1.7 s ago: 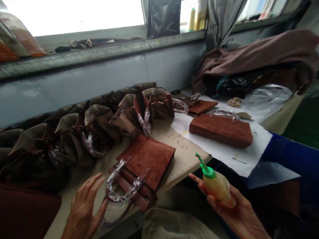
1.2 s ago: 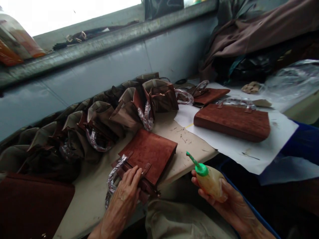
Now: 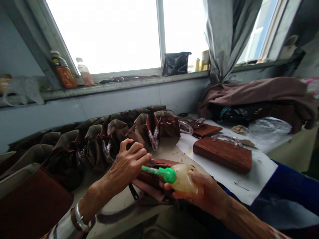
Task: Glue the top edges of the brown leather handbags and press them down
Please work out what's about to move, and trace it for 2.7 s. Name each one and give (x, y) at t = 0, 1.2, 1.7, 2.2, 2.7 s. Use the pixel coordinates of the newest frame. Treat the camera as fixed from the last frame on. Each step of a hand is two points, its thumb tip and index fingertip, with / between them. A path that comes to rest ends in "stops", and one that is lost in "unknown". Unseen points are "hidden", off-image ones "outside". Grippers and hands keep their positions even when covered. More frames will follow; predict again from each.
glue bottle with green nozzle: (183, 179) hidden (184, 188) (166, 207) (173, 213)
brown leather handbag with plastic-wrapped handles: (157, 178) hidden (179, 227) (182, 229) outside
left hand: (149, 160)/(151, 158) (113, 225)/(121, 225) (146, 233)/(154, 216) (147, 228)/(155, 218) (159, 228)/(163, 229)

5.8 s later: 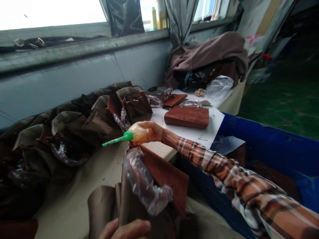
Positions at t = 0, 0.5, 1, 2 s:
glue bottle with green nozzle: (138, 133) (134, 135) (138, 126) (185, 140)
brown leather handbag with plastic-wrapped handles: (152, 189) (152, 189) (150, 180) (140, 178)
right hand: (133, 125)/(128, 132) (129, 127)/(125, 132) (136, 117)/(129, 121) (194, 108)/(158, 127)

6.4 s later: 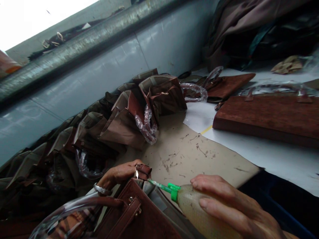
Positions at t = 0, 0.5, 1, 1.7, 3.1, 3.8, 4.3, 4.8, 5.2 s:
glue bottle with green nozzle: (202, 207) (205, 207) (229, 193) (219, 191) (227, 199) (224, 200) (232, 203) (232, 208) (225, 196)
brown leather handbag with plastic-wrapped handles: hidden hidden (146, 216) hidden (155, 224) (156, 225) (155, 222) (158, 223) (157, 228)
right hand: (216, 238)/(199, 208) (225, 238)/(204, 206) (222, 206)/(217, 174) (220, 199)/(206, 189) (234, 204)/(217, 203) (230, 200)/(214, 202) (239, 207)/(221, 206) (245, 209)/(225, 213) (228, 201)/(216, 199)

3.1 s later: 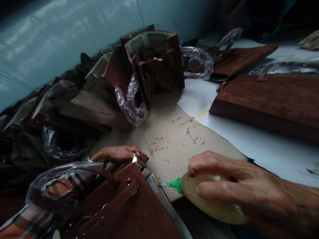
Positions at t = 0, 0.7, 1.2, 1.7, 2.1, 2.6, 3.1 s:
glue bottle with green nozzle: (209, 195) (205, 194) (213, 197) (212, 200) (207, 189) (221, 198) outside
brown leather handbag with plastic-wrapped handles: (127, 209) (128, 210) (126, 208) (129, 210) (129, 212) (119, 221) (38, 225)
left hand: (122, 188)/(147, 169) (122, 187)/(147, 171) (124, 189)/(149, 171) (127, 181)/(152, 169) (123, 182)/(147, 170) (126, 189)/(133, 167) (93, 126)/(87, 139)
right hand: (215, 199)/(197, 199) (212, 193)/(193, 198) (220, 200)/(201, 201) (225, 201)/(203, 207) (209, 193)/(197, 192) (231, 189)/(198, 174) unknown

